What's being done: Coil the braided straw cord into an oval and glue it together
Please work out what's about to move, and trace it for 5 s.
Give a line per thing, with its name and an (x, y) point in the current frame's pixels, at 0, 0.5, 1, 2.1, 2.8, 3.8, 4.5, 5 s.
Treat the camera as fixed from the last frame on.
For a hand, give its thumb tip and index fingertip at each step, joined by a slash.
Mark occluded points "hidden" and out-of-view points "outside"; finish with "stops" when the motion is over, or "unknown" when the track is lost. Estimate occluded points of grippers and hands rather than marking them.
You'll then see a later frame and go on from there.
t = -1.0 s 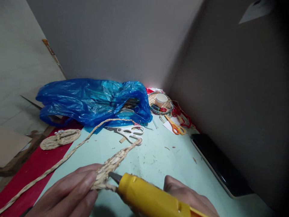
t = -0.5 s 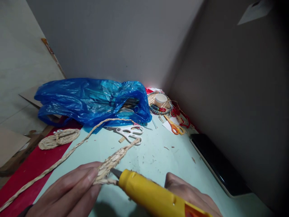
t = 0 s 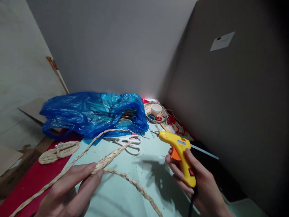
yellow hot glue gun: (180, 149) (161, 149) (159, 161) stops
braided straw coil with trailing cord: (108, 159) (115, 150) (120, 163) (127, 174) (131, 177) (134, 170) (136, 168) (136, 167)
left hand: (90, 181)/(98, 172) (92, 156)/(103, 151) (106, 155)/(109, 162) (118, 166)/(122, 158) (128, 168)/(126, 160) (128, 173)/(137, 164) (127, 177)/(138, 163) (129, 174)/(135, 173)
right hand: (184, 148)/(169, 157) (159, 145)/(160, 172) (156, 155)/(161, 162) (133, 181)/(117, 174) (131, 188)/(134, 186) (134, 175)/(141, 180) (134, 172)/(141, 181) (135, 170)/(140, 178)

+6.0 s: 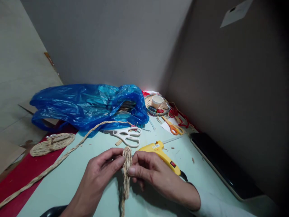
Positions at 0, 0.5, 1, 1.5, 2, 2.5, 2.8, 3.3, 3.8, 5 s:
braided straw coil with trailing cord: (127, 169) (118, 162) (122, 155) (124, 155) (122, 160) (120, 167) (121, 167) (123, 174) (130, 155) (137, 146)
left hand: (126, 156)/(128, 151) (117, 146)/(116, 150) (117, 144)/(114, 135) (98, 137)/(97, 134) (104, 149)/(109, 138) (124, 159)/(123, 139) (129, 166)/(129, 145) (107, 142)/(117, 134) (113, 145)/(111, 151) (117, 149)/(114, 160)
right hand: (123, 170)/(132, 174) (125, 165)/(120, 173) (126, 183)/(122, 173) (138, 173)/(133, 177) (140, 168)/(126, 175) (129, 172)/(131, 195) (123, 180)/(132, 198) (124, 188)/(132, 200) (131, 161)/(131, 176) (137, 150)/(135, 148)

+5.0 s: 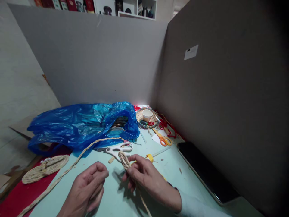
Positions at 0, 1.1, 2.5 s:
braided straw coil with trailing cord: (126, 162) (118, 175) (125, 201)
left hand: (108, 167)/(106, 178) (118, 171)/(117, 169) (121, 184)/(121, 194)
right hand: (125, 166)/(125, 164) (126, 203)/(121, 178) (133, 175)/(131, 179)

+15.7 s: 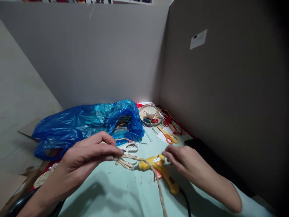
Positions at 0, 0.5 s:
yellow hot glue gun: (160, 166) (157, 154)
braided straw coil with trailing cord: (125, 163) (136, 161)
left hand: (113, 152)/(124, 156) (127, 154)/(134, 156)
right hand: (161, 155)/(168, 164) (154, 167)/(143, 165)

